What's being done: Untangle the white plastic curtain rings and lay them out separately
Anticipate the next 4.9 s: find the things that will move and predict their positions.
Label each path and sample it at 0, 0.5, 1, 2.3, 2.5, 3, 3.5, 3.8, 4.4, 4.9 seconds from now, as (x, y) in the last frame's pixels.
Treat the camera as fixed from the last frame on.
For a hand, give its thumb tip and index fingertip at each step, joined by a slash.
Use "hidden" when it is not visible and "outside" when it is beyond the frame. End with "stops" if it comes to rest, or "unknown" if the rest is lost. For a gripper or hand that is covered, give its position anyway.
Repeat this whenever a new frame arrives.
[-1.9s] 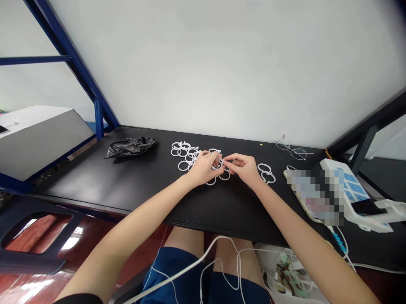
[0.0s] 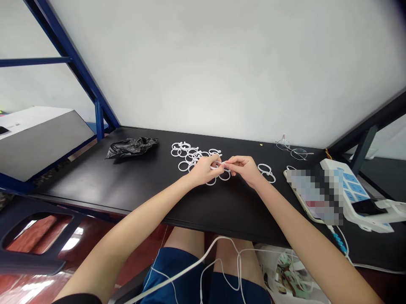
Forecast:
white plastic curtain ring: (218, 165) (218, 165) (218, 165) (238, 161) stops
white plastic curtain ring: (264, 168) (264, 168) (264, 168) hidden hidden (254, 163) (238, 157) (230, 161) stops
left hand: (223, 166)/(218, 168) (223, 167)/(219, 169) (223, 167)/(218, 169) (221, 170)/(217, 165) (222, 170)/(218, 166) (223, 170)/(218, 166) (225, 169)/(223, 159) (228, 168)/(223, 167) (230, 169)/(230, 161) (226, 166)/(233, 162)
right hand: (225, 166)/(226, 165) (225, 166)/(226, 167) (225, 166)/(225, 166) (251, 159)/(258, 157) (254, 165)/(257, 158) (251, 165)/(247, 156) (239, 153)/(241, 149) (230, 156)/(231, 155) (225, 162)/(225, 161) (230, 158)/(220, 161)

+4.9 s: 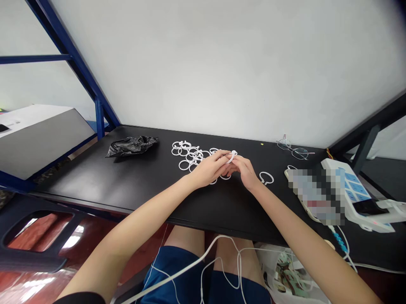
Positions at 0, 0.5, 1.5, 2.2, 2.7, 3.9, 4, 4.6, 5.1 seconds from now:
white plastic curtain ring: (232, 157) (229, 158) (225, 163) (222, 166) stops
left hand: (227, 165)/(234, 161) (226, 163)/(229, 165) (228, 165)/(227, 164) (221, 164)/(217, 173) stops
right hand: (231, 157)/(221, 160) (233, 153)/(231, 165) (228, 161)/(233, 173) (223, 166)/(231, 178) stops

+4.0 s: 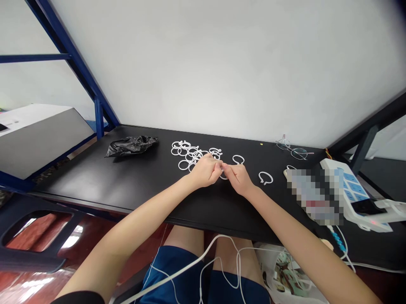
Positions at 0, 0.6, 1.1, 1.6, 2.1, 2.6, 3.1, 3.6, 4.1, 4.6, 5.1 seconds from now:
left hand: (220, 164)/(216, 173) (220, 164)/(215, 174) (220, 164)/(215, 174) (220, 164)/(215, 174) (220, 164)/(215, 174) (220, 164)/(215, 173) (220, 163)/(217, 172) (219, 161)/(216, 170) (226, 168)/(217, 167) stops
right hand: (225, 165)/(229, 179) (225, 166)/(230, 179) (225, 166)/(229, 180) (225, 166)/(229, 180) (225, 165)/(229, 179) (225, 165)/(229, 180) (234, 154)/(232, 161) (236, 162)/(232, 159) (240, 166)/(229, 158) (235, 161)/(230, 159) (232, 161)/(233, 163)

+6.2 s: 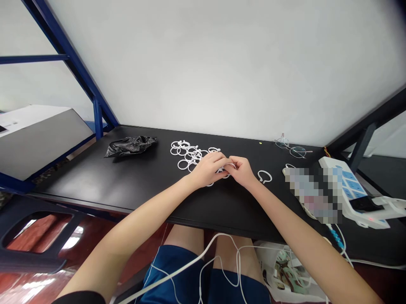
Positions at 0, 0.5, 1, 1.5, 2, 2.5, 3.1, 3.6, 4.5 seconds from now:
white plastic curtain ring: (228, 165) (227, 161) (224, 158) (223, 158) (219, 158) (219, 158) (215, 164) stops
left hand: (228, 168)/(232, 164) (221, 159)/(228, 160) (216, 158)/(221, 160) (215, 158)/(218, 164) (213, 156)/(218, 162) (223, 158)/(222, 151) (220, 157)/(214, 167) stops
right hand: (225, 165)/(236, 169) (223, 161)/(229, 162) (225, 160)/(224, 155) (226, 160)/(224, 159) (223, 161)/(222, 158) (222, 162)/(223, 161) (216, 171)/(217, 174) (214, 171)/(217, 177) (216, 172)/(221, 182)

